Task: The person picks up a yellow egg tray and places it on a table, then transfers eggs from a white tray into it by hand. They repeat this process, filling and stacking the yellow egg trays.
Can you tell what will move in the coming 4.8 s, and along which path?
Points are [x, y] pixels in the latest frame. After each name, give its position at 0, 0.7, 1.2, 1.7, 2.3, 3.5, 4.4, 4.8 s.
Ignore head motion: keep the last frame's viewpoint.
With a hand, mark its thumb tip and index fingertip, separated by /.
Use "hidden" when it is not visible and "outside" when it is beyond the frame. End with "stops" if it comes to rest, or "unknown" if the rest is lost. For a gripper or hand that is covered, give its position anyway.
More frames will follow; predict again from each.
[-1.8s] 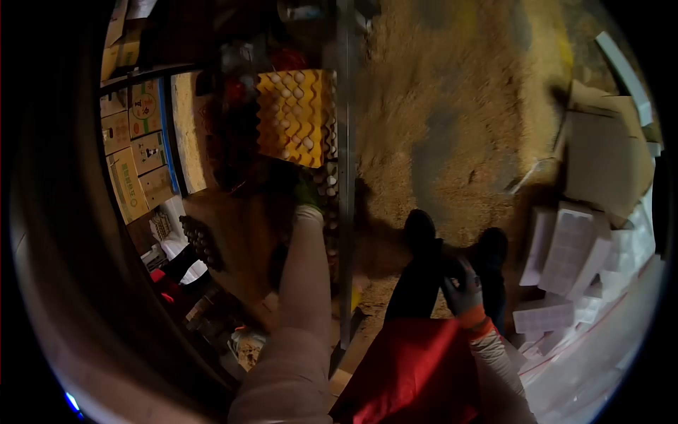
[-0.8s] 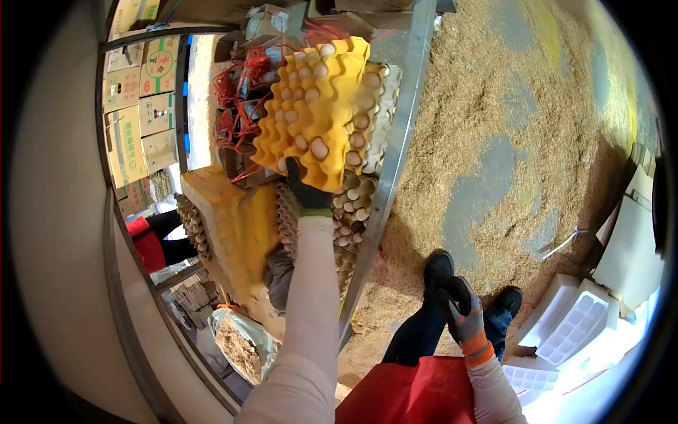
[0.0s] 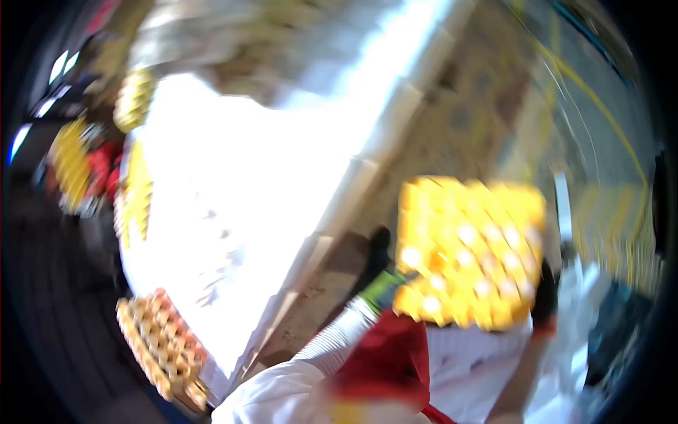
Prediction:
golden-yellow egg tray, partly filled: [469, 252] [127, 219] [143, 130] [168, 113] [150, 132] stops
white egg: hidden hidden hidden hidden hidden [189, 407] [176, 402] [171, 399]
light brown egg: hidden hidden hidden hidden hidden [190, 404] [181, 395] [172, 400]
left hand: [416, 271]/[425, 263] [114, 311]/[113, 278] [133, 297]/[140, 285] [133, 279]/[143, 271] [143, 316]/[150, 303] outside/[213, 423] [194, 406]/[188, 402] [170, 403]/[168, 395]
right hand: [545, 264]/[534, 252] [148, 167]/[171, 158] [136, 83]/[149, 84] [155, 71]/[174, 73] [141, 109]/[140, 101] [105, 370]/[97, 363] [189, 401]/[180, 393] [173, 404]/[171, 395]

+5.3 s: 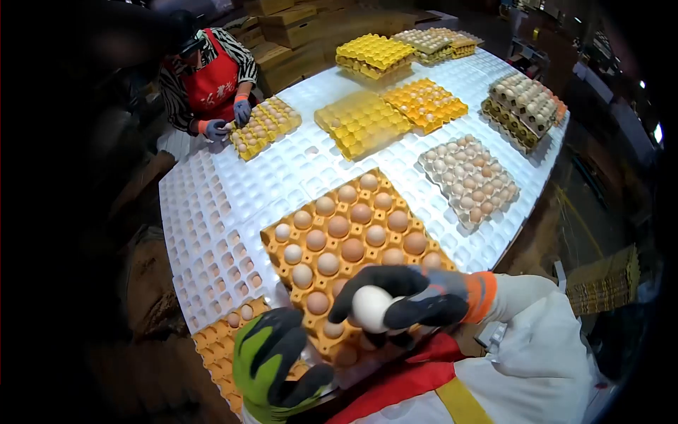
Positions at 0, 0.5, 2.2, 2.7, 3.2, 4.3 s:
lemon-yellow egg tray, nearly empty: [362, 123] [362, 123] [362, 123] hidden hidden [349, 56]
white egg: [372, 308] [441, 117] hidden [420, 122] [420, 122] hidden
left hand: [324, 361]/[295, 328] [311, 319]/[291, 311] unknown
right hand: [379, 321]/[341, 303] [435, 119]/[436, 114] unknown

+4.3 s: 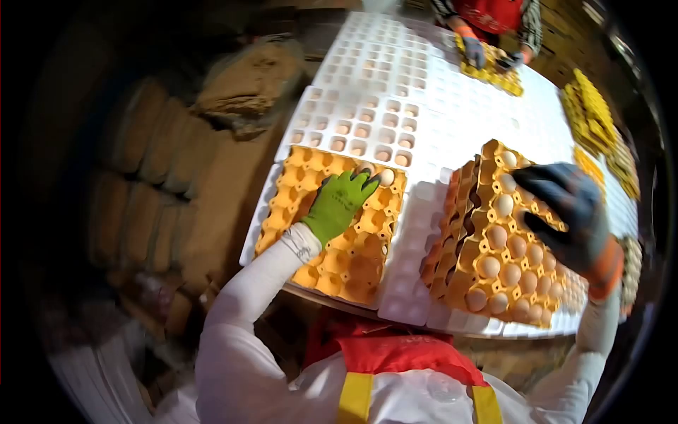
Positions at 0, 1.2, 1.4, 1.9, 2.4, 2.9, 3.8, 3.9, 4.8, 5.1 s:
orange egg tray: [334, 225] [334, 225] [334, 225] [332, 215] [503, 230] [555, 224] stops
yellow tray of eggs: hidden hidden hidden hidden [321, 195] [335, 218] [350, 260] stops
pale egg: [386, 177] [435, 114] hidden hidden hidden hidden hidden hidden hidden hidden
brown egg: hidden hidden hidden hidden hidden [316, 225] [316, 225] [316, 225] [341, 212] hidden
left hand: [358, 203]/[371, 179] [435, 116]/[437, 103] [444, 130]/[451, 116] [267, 158]/[269, 145] [259, 191]/[271, 164] [272, 210]/[275, 199] [272, 250]/[274, 235] [274, 250]/[275, 233] [289, 227]/[292, 208] [295, 201]/[298, 183]
right hand: [529, 221]/[525, 182] [455, 115]/[460, 129] [458, 139]/[458, 141] [389, 224]/[415, 211] [578, 289]/[584, 271] [377, 262]/[390, 236] [381, 276]/[397, 261] [347, 270]/[356, 250] [338, 220]/[342, 199] [329, 214]/[328, 201]

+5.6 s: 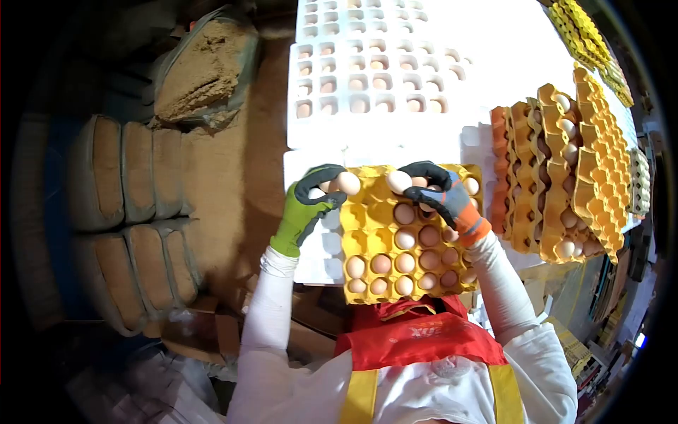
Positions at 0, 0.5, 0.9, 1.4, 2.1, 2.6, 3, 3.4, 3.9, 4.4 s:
orange egg tray: [600, 161] [600, 161] [600, 161] [600, 161] [600, 161] [600, 161] [600, 161] [600, 161] [600, 175] [590, 171]
pale pink egg: [405, 263] [405, 263] [405, 263] [405, 263] [405, 263] [422, 254] [585, 280] [627, 258] [636, 194] [625, 188]
cream egg: [347, 183] [300, 135] hidden hidden hidden hidden hidden hidden hidden hidden
left hand: [346, 198]/[342, 170] [303, 137]/[297, 120] [289, 163]/[283, 143] [302, 163]/[303, 138] [303, 252]/[275, 236] [306, 256]/[292, 240] [350, 252]/[336, 236] [428, 254]/[413, 236] [605, 197]/[605, 169] [596, 177]/[594, 154]
right hand: [406, 195]/[403, 176] [334, 132]/[335, 120] [374, 108]/[371, 97] [397, 118]/[393, 105] [430, 262]/[433, 244] [434, 273]/[433, 259] [580, 298]/[607, 288] [625, 268]/[639, 260] [638, 211]/[646, 199] [624, 213]/[623, 199]

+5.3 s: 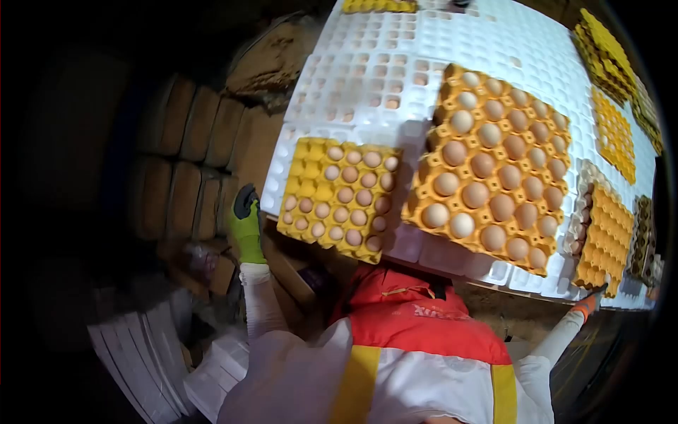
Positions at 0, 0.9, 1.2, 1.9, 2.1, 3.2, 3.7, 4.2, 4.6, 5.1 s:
light brown egg: [290, 202] [273, 196] hidden hidden hidden hidden hidden hidden hidden hidden
pale egg: [332, 172] [332, 172] [332, 172] [324, 171] [295, 153] hidden hidden hidden hidden hidden
left hand: [254, 201]/[249, 187] [258, 195]/[268, 189] [268, 211]/[269, 202] [317, 175]/[316, 161] [293, 157]/[301, 143] [356, 114]/[361, 103] [363, 132]/[376, 121] [276, 151]/[283, 141] [269, 204]/[272, 196] [314, 237]/[319, 221]
right hand: [602, 281]/[597, 292] [301, 210]/[309, 197] [312, 232]/[311, 219] [344, 186]/[354, 168] [349, 177]/[349, 166] [371, 129]/[381, 118] [399, 106]/[411, 96] [406, 87]/[412, 77] [355, 235]/[356, 224] [350, 254]/[353, 244]

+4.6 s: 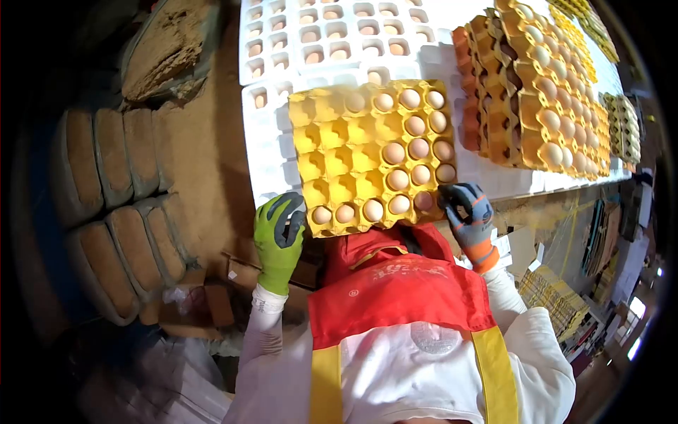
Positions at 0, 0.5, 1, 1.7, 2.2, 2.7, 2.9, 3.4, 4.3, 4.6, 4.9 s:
brown egg: [424, 200] [424, 200] [455, 198] hidden hidden hidden hidden hidden hidden hidden hidden
left hand: [298, 214]/[298, 199] [378, 224]/[380, 202] [401, 191]/[405, 178] [393, 150]/[390, 145] [258, 130]/[245, 119] [263, 149]/[249, 130] [242, 163]/[225, 147] [260, 187]/[255, 177] [423, 144]/[428, 125] [426, 123]/[422, 115] [422, 138]/[424, 118]
right hand: [444, 200]/[446, 187] [443, 224]/[448, 212] [452, 214]/[467, 185] [429, 156]/[422, 144] [394, 124]/[398, 100] [350, 79]/[346, 69] [352, 80]/[348, 72] [274, 157]/[267, 153] [460, 195]/[466, 174] [453, 187]/[462, 166] [452, 214]/[456, 195]

